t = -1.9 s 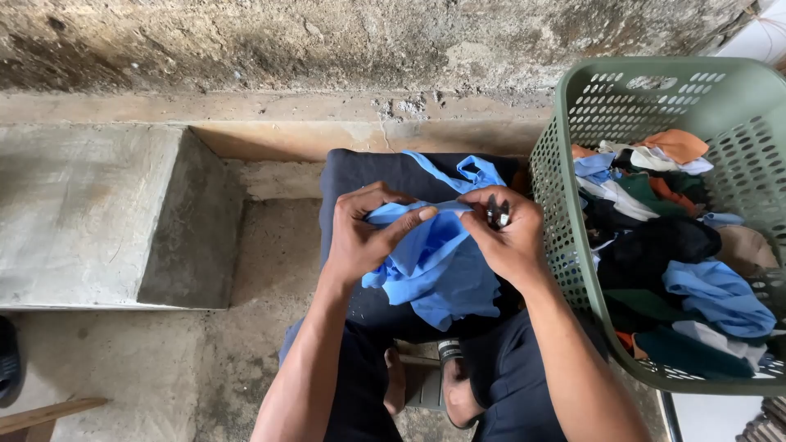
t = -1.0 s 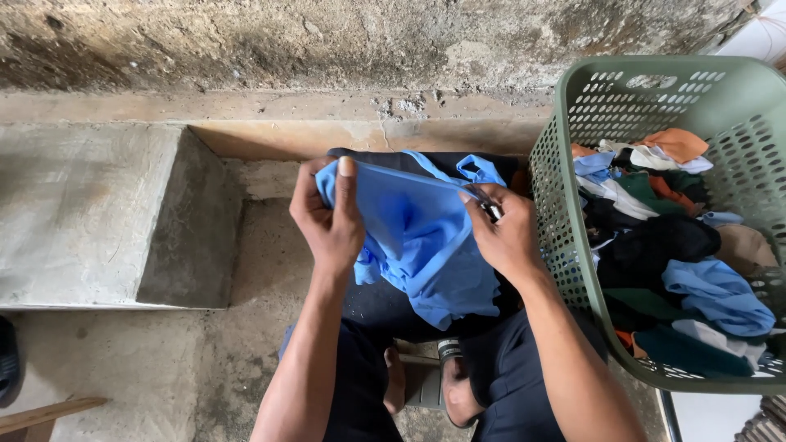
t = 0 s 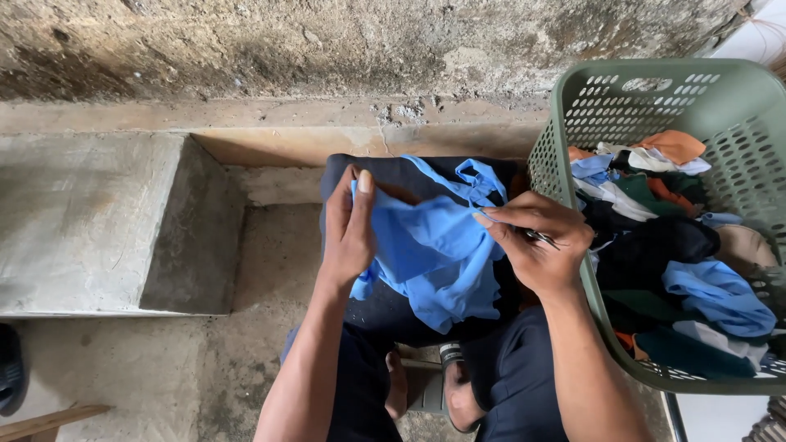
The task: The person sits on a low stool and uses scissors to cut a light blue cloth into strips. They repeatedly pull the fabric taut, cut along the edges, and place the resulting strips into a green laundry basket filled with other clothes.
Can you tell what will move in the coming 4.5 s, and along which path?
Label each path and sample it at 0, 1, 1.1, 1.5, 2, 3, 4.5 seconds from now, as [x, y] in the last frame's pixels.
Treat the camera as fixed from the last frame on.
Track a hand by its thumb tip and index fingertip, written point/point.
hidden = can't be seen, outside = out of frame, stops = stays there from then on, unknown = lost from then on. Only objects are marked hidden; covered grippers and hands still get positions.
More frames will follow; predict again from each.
light blue rectangular cloth: [411, 239] [423, 239] [422, 240] [418, 240] [423, 240] [421, 237] [395, 220]
black and silver scissors: [538, 237] [527, 237] [527, 241] [524, 251] [500, 241] [510, 235] [537, 215]
left hand: [372, 165]/[386, 198] [439, 234]/[413, 233] [439, 229]/[408, 232] [439, 227]/[407, 231] [445, 244]/[418, 239] [448, 246]/[414, 235] [350, 177]/[314, 188]
right hand: [479, 214]/[482, 214] [468, 220]/[476, 215] [466, 224]/[473, 220] [464, 236]/[471, 227] [444, 241]/[447, 230] [456, 227]/[455, 229] [499, 238]/[513, 229]

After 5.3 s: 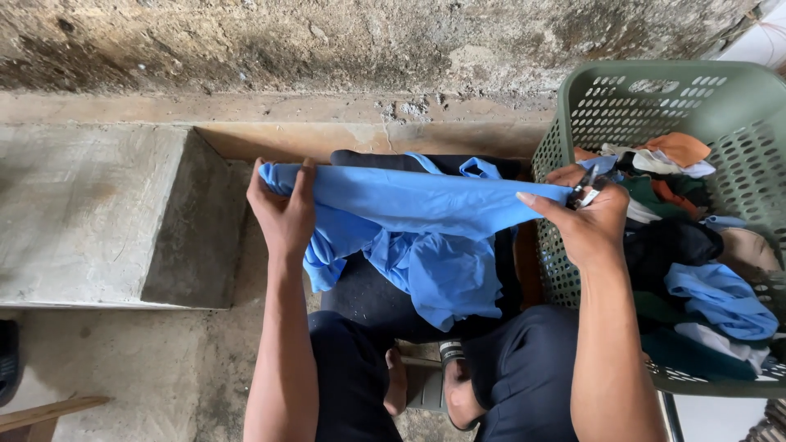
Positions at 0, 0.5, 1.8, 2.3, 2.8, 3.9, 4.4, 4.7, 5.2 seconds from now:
light blue rectangular cloth: [393, 206] [422, 240] [415, 239] [408, 233] [411, 237] [322, 231] [325, 236] [327, 237] [336, 234]
light blue cloth with trailing strips: [448, 276] [448, 276] [448, 276] [448, 276] [448, 276] [422, 255] [619, 190] [639, 230] [657, 267]
black and silver scissors: [586, 190] [553, 206] [502, 220] [490, 227] [507, 196] hidden [760, 199] [759, 222] [758, 246]
left hand: [310, 163]/[299, 178] [399, 227]/[392, 207] [437, 201]/[436, 202] [409, 184]/[411, 188] [416, 186]/[412, 192] [224, 171]/[227, 175] [251, 168]/[263, 179] [251, 168]/[262, 177] [275, 164]/[285, 173]
right hand: [522, 195]/[551, 194] [482, 219]/[510, 220] [456, 223]/[460, 223] [449, 240]/[463, 247] [467, 194]/[471, 198] [434, 248]/[448, 233] [664, 179]/[702, 164] unknown

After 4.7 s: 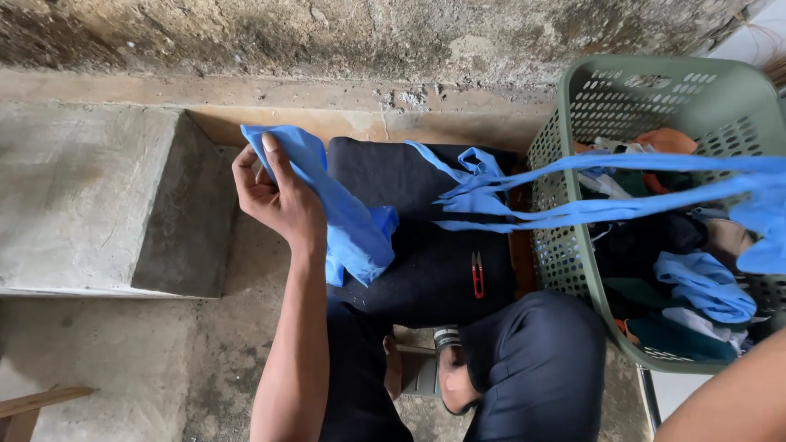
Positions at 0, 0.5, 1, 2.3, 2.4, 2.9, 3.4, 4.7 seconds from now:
light blue rectangular cloth: [338, 215] [346, 212] [373, 220] [391, 220] [393, 218] [405, 214] [491, 179] [448, 214]
light blue cloth with trailing strips: [638, 211] [647, 252] [645, 243] stops
black and silver scissors: [745, 209] [739, 234] [503, 188] hidden hidden [512, 161] [759, 134] [733, 199]
left hand: [264, 143]/[274, 153] [289, 139]/[297, 149] [386, 156]/[383, 159] [406, 163]/[402, 173] [408, 165]/[404, 175] [423, 178]/[411, 184] [374, 219]/[332, 221] [267, 235]/[210, 241]

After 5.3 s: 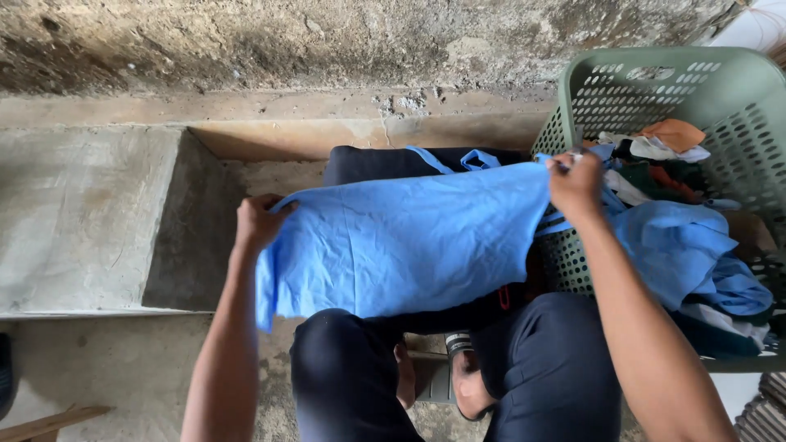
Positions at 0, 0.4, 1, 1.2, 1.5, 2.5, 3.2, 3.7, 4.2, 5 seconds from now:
light blue rectangular cloth: [399, 243] [419, 242] stops
light blue cloth with trailing strips: [669, 246] [669, 246] [669, 246] [669, 246] [669, 246] [658, 227] [664, 242] [669, 236] [666, 240] outside
black and silver scissors: [570, 160] [524, 161] [510, 177] [514, 162] [544, 159] [669, 143] [726, 177] [698, 178] [731, 199] outside
left hand: [299, 206]/[290, 202] [337, 239]/[308, 228] [323, 295]/[324, 302] [324, 294]/[323, 297] [322, 292]/[320, 295] [312, 289]/[313, 291] [393, 227]/[379, 216] [514, 281]/[500, 271] [527, 288]/[508, 281] [638, 191]/[629, 193]
right hand: [543, 166]/[553, 176] [521, 176]/[523, 179] [508, 186]/[515, 195] [504, 173]/[516, 183] [549, 197]/[563, 181] [655, 147]/[651, 132] [702, 181]/[705, 181] [675, 182]/[677, 193] [700, 197]/[718, 202] [717, 136]/[726, 129]

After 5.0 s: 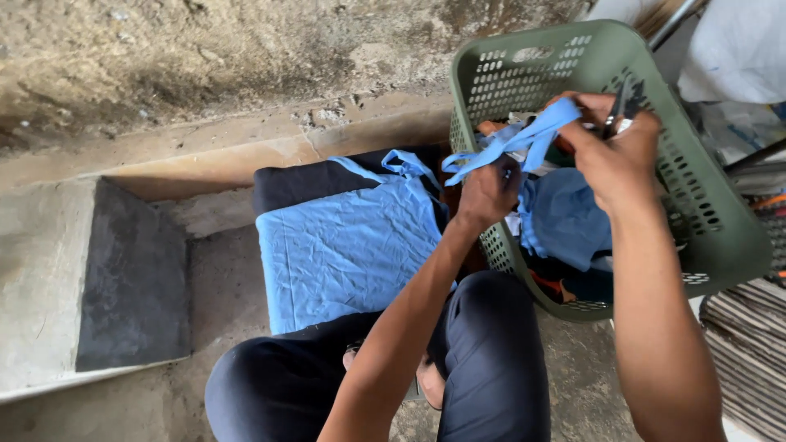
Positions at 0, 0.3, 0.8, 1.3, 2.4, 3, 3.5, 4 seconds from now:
light blue cloth with trailing strips: [559, 203] [583, 200] [616, 179] [633, 143] [505, 171] [448, 156] [381, 151] [330, 194]
black and silver scissors: [623, 108] [631, 139] [657, 177] [757, 200] [693, 207] [645, 177] [591, 144] [353, 84]
left hand: [522, 170]/[517, 173] [530, 144]/[534, 145] [588, 56]/[589, 63] outside [311, 21]/[308, 25] [70, 2]/outside outside [275, 206]/[253, 123]
right hand: [556, 113]/[563, 105] [582, 139]/[608, 121] [616, 158]/[628, 192] [727, 172]/[749, 199] [658, 212]/[679, 195] [482, 250]/[481, 224] [575, 129]/[563, 135] [322, 99]/[317, 112]

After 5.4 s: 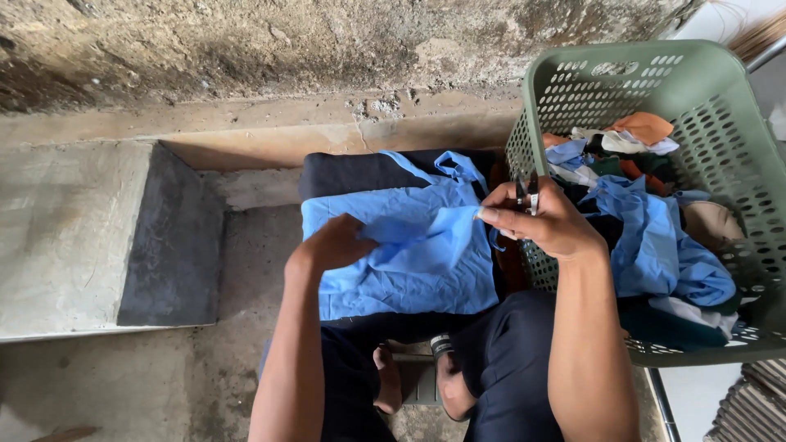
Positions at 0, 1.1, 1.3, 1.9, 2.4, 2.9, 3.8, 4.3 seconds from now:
light blue cloth with trailing strips: [418, 239] [335, 256] [334, 258] [343, 261] [352, 279] [356, 281] [341, 288] [350, 290]
black and silver scissors: [527, 195] [561, 195] [585, 190] [624, 171] [642, 169] [454, 223] [470, 208] [485, 204]
left hand: [380, 248]/[367, 247] [253, 164]/[263, 191] [234, 168]/[246, 191] [318, 195]/[320, 210] [384, 242]/[380, 246] [397, 241]/[404, 234] [424, 269]/[435, 241] [414, 237]/[420, 236]
right hand: [483, 216]/[480, 220] [517, 212]/[522, 211] [540, 204]/[548, 211] [572, 168]/[573, 169] [616, 163]/[621, 160] [418, 247]/[420, 238] [435, 230]/[448, 238] [448, 221]/[459, 230]

